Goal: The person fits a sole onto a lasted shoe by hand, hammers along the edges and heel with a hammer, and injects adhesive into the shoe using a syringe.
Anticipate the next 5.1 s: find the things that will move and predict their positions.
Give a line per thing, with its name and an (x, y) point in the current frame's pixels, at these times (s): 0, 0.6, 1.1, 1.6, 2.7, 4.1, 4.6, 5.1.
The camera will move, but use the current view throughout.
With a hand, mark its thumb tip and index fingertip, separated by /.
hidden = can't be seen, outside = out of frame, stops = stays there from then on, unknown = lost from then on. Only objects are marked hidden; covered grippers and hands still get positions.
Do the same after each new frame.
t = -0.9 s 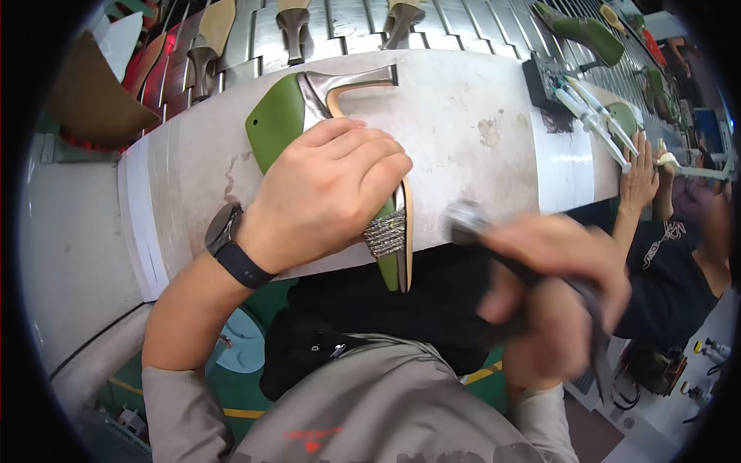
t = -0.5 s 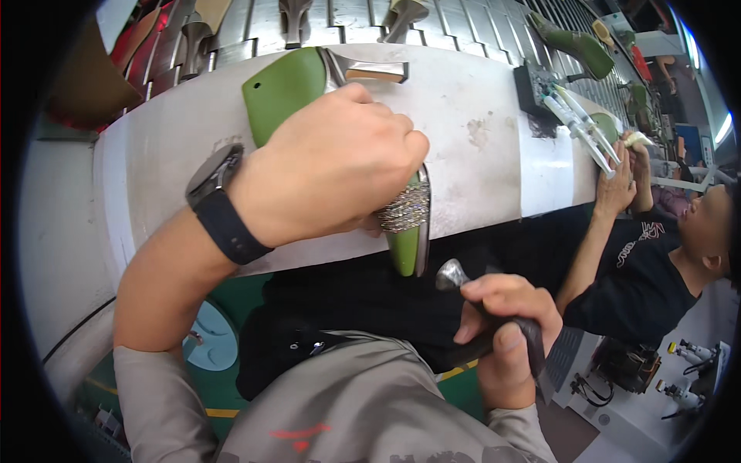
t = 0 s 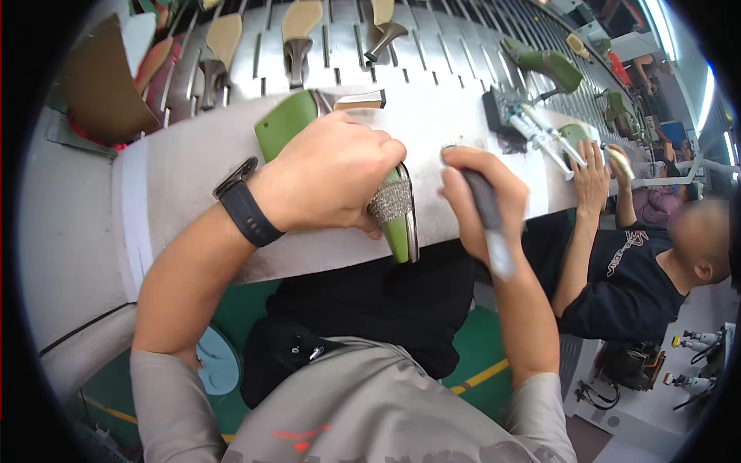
high-heeled sandal on green last: (347, 162) (358, 290) (403, 326) (383, 326) (360, 347) (230, 238) (239, 218) (237, 222)
cobbler's hammer with dark handle: (478, 197) (442, 165) stops
glue syringe with green tip: hidden hidden hidden hidden hidden hidden (502, 192) (355, 331)
left hand: (359, 209)/(382, 163) (323, 222)/(354, 170) (317, 207)/(393, 186) (277, 224)/(369, 193) (267, 262)/(340, 236) (255, 265)/(291, 208) (279, 267)/(286, 201) (279, 272)/(282, 207)
right hand: (464, 178)/(456, 155) (360, 348)/(415, 315) (435, 404)/(397, 328) (423, 410)/(384, 341) (397, 429)/(365, 360) (526, 137)/(507, 121) (521, 271)/(498, 173) outside/(368, 350)

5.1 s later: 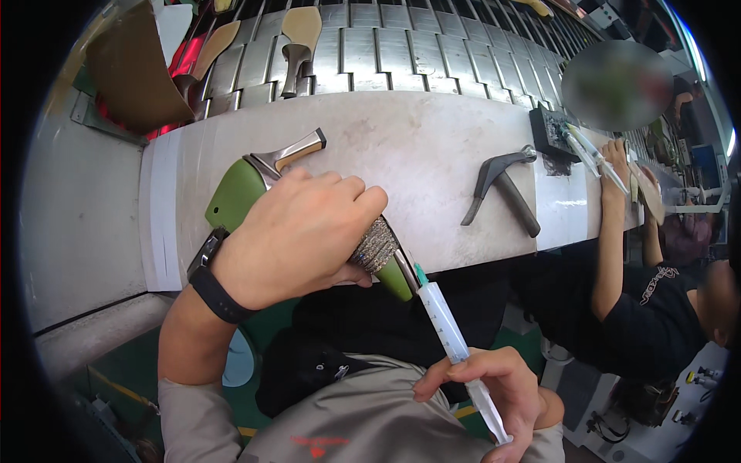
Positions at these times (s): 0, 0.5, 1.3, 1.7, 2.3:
glue syringe with green tip: (453, 341) (438, 336) (457, 374) (581, 241) (587, 176)
right hand: outside/(449, 359) outside/(446, 362) outside/(463, 394) (602, 268)/(575, 210) (489, 287)/(508, 243)

